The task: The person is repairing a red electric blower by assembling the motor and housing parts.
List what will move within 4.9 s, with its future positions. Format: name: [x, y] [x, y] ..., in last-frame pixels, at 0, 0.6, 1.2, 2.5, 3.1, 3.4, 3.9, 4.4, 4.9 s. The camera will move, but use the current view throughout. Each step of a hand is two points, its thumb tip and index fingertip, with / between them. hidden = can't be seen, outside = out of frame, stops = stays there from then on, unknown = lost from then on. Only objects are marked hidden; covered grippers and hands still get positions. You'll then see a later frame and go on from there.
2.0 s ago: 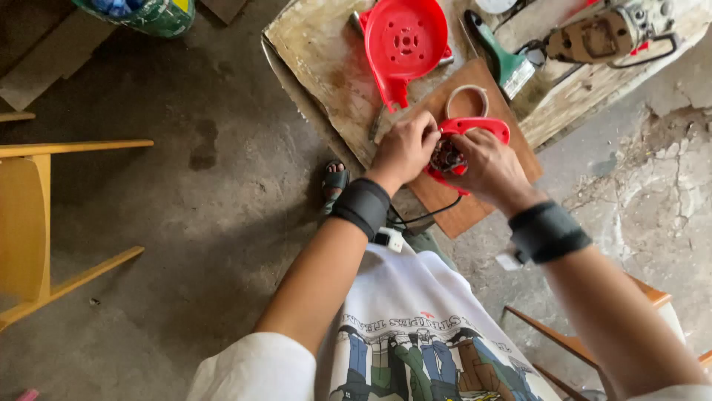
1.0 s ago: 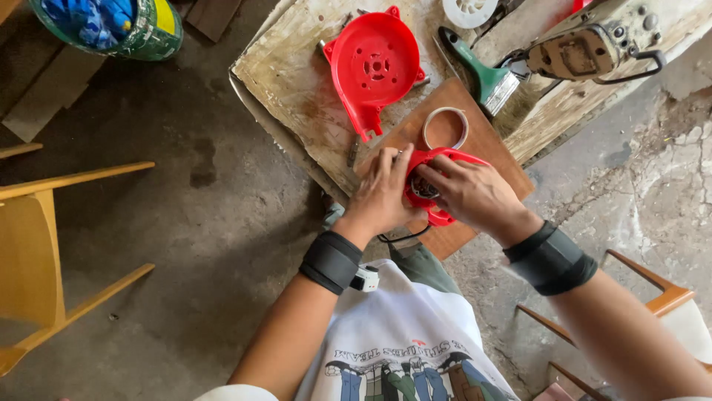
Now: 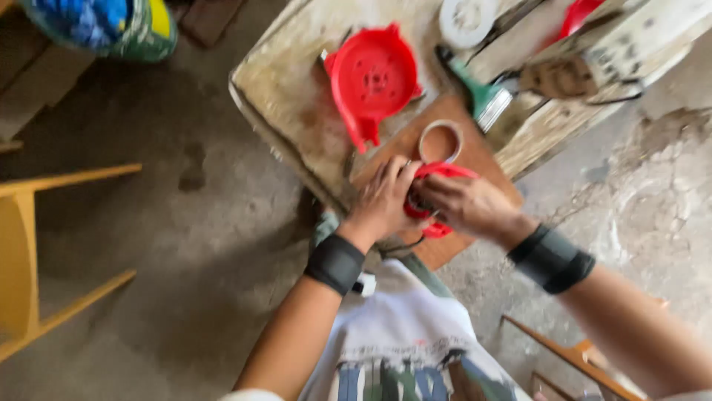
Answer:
red blower housing with handle: [438, 194] [442, 193] [450, 197] [449, 194] [456, 193] [465, 184] [468, 183] [470, 182] [465, 189]
electric motor with copper windings: [422, 197] [424, 199] [431, 193] [430, 193] [440, 190] [446, 190] [448, 192] [449, 195] [444, 201]
short screwdriver with red and purple handle: hidden hidden [481, 196] [445, 197] [484, 185] [460, 214] [462, 216] [472, 216] [465, 226]
left hand: [432, 219]/[420, 161] [431, 223]/[421, 161] [427, 208]/[421, 162] [434, 210]/[428, 156] [428, 199]/[430, 156] [439, 193]/[442, 174] [441, 199]/[437, 184] [439, 203]/[435, 190] [436, 196]/[434, 171]
right hand: [441, 212]/[424, 198] [440, 206]/[418, 192] [466, 200]/[468, 180] [442, 199]/[445, 186] [469, 182]/[473, 176] [453, 214]/[461, 196] [450, 215]/[459, 200] [455, 215]/[467, 198] [453, 232]/[466, 190]

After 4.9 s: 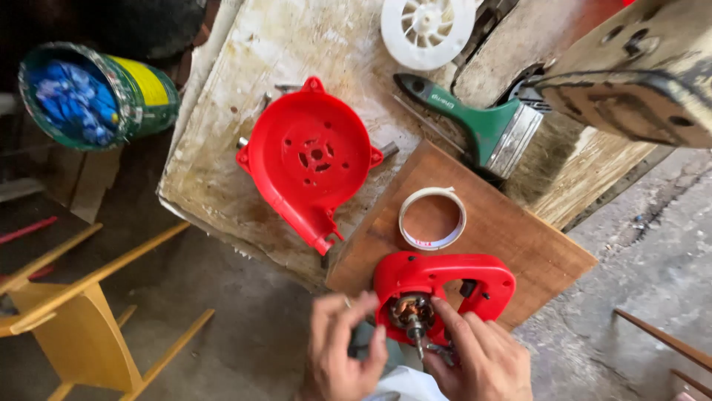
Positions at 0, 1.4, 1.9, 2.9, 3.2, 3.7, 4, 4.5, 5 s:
red blower housing with handle: [443, 287] [435, 282] [435, 289] [439, 320] [440, 319] [436, 320] [417, 348] [428, 339] [428, 339]
electric motor with copper windings: [412, 312] [409, 302] [407, 302] [416, 308] [423, 309] [423, 309] [405, 333] [415, 324] [416, 324]
short screwdriver with red and purple handle: [442, 351] [440, 330] [438, 323] [457, 370] [434, 368] [420, 357] hidden hidden hidden
small silver screw: [347, 302] [363, 273] [361, 272] hidden hidden hidden hidden hidden hidden
left hand: [379, 328]/[367, 297] [395, 308]/[376, 258] [392, 307]/[376, 259] [408, 308]/[392, 270] [412, 307]/[396, 270] [412, 306]/[396, 271] [411, 302]/[396, 274] [419, 297]/[401, 272] [421, 297]/[399, 273]
right hand: [431, 353]/[437, 297] [424, 320]/[437, 313] [424, 319]/[444, 320] [448, 380]/[454, 356] [428, 375]/[423, 349] [418, 370]/[420, 346] [396, 367]/[421, 348] [404, 351]/[439, 335] [406, 349]/[426, 320]

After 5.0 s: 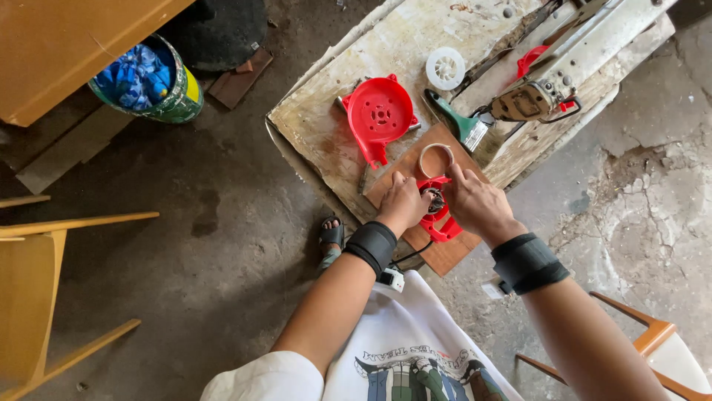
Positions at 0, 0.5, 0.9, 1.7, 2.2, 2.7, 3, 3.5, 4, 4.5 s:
short screwdriver with red and purple handle: hidden hidden hidden [449, 187] [443, 185] [476, 212] [462, 216] [463, 213] [463, 211] [464, 206]
left hand: [431, 195]/[413, 188] [431, 194]/[414, 188] [432, 193]/[415, 185] [432, 192]/[414, 185] [425, 180]/[430, 175] [433, 220]/[426, 187] [437, 214]/[431, 187] [433, 210]/[426, 188] [436, 206]/[435, 184] [439, 198]/[439, 170]
right hand: [445, 188]/[453, 176] [446, 185]/[463, 186] [449, 188]/[455, 186] [444, 182]/[465, 193] [439, 190]/[443, 182] [469, 218]/[466, 206] [448, 222]/[457, 216] [451, 216]/[459, 214] [451, 215]/[457, 209] [453, 208]/[458, 201]

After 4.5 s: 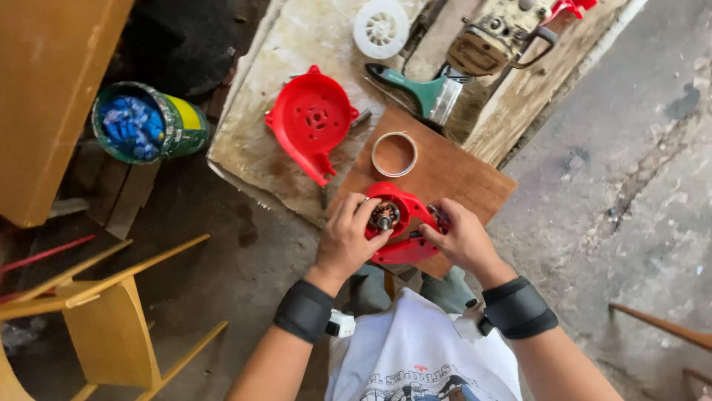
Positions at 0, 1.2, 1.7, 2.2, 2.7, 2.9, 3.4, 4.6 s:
red blower housing with handle: [403, 226] [388, 225] [398, 225] [400, 225] [398, 223] [399, 227] [392, 228] [390, 224]
short screwdriver with red and purple handle: [439, 218] [395, 205] [414, 109] [400, 104] [379, 99] stops
long flathead screwdriver with green handle: hidden hidden hidden hidden [434, 151] [446, 219] [411, 224] [417, 227]
right hand: [421, 228]/[430, 212] [397, 213]/[394, 198] [416, 110]/[423, 100] [425, 105]/[433, 105] [442, 146]/[438, 145] [473, 229]/[467, 221] [429, 240]/[431, 242] [430, 240]/[417, 223]

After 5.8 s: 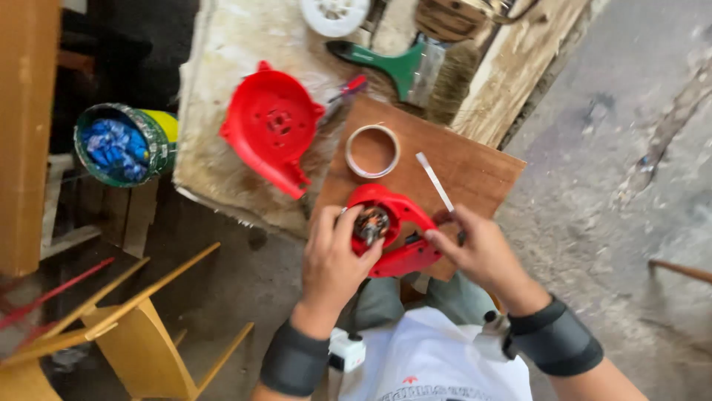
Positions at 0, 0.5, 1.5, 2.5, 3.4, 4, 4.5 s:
red blower housing with handle: [394, 233] [404, 234] [404, 232] [420, 260] [416, 257] [403, 266] [416, 286]
electric motor with copper windings: [372, 224] [377, 229] [379, 230] [404, 245] [403, 242] [394, 254] [397, 270]
long flathead screwdriver with green handle: [444, 198] [453, 208] [461, 201] [409, 221] [419, 208] [437, 225] [480, 223]
small silver screw: hidden [348, 215] [353, 216] hidden hidden [344, 237] [360, 220]
left hand: [377, 239]/[360, 208] [393, 240]/[373, 207] [389, 240]/[372, 209] [400, 269]/[381, 247] [394, 275]/[374, 243] [334, 250]/[332, 241] [390, 206]/[383, 191]
right hand: [431, 236]/[440, 221] [444, 233]/[436, 221] [444, 236]/[443, 219] [420, 251]/[420, 246] [415, 245]/[419, 234] [404, 277]/[413, 251] [461, 269]/[470, 259]

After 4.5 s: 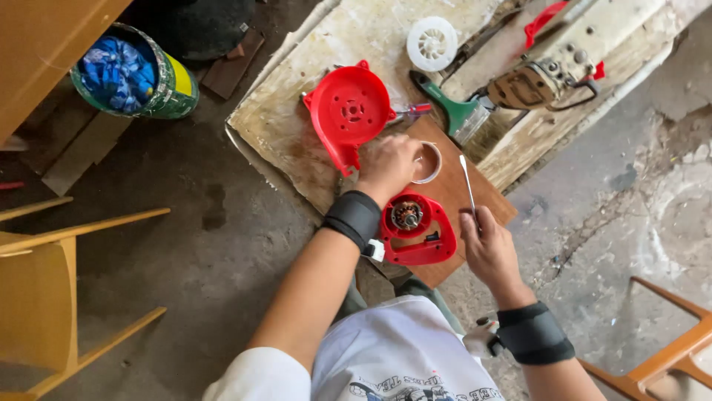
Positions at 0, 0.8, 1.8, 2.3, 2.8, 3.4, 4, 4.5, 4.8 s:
red blower housing with handle: [418, 231] [404, 206] [414, 206] [408, 204] [410, 205] [408, 210] [407, 210] [410, 207] [405, 210]
electric motor with copper windings: [406, 215] [402, 193] [400, 193] [398, 192] [406, 189] [407, 191] [406, 192] [402, 191] [398, 195]
long flathead screwdriver with green handle: [472, 198] [439, 151] stops
small silver screw: [383, 171] [409, 157] stops
left hand: [418, 163]/[417, 151] [400, 213]/[382, 162] [405, 219]/[396, 164] [400, 216]/[394, 162] [408, 212]/[389, 162] [408, 218]/[387, 163] [404, 216]/[386, 164] [409, 214]/[390, 164] [405, 216]/[392, 165]
right hand: [463, 218]/[466, 217] [411, 210]/[409, 178] [447, 188]/[447, 184] [402, 208]/[394, 175] [412, 212]/[402, 176] [412, 210]/[402, 174] [408, 211]/[402, 177] [403, 213]/[398, 180] [399, 215]/[400, 186]

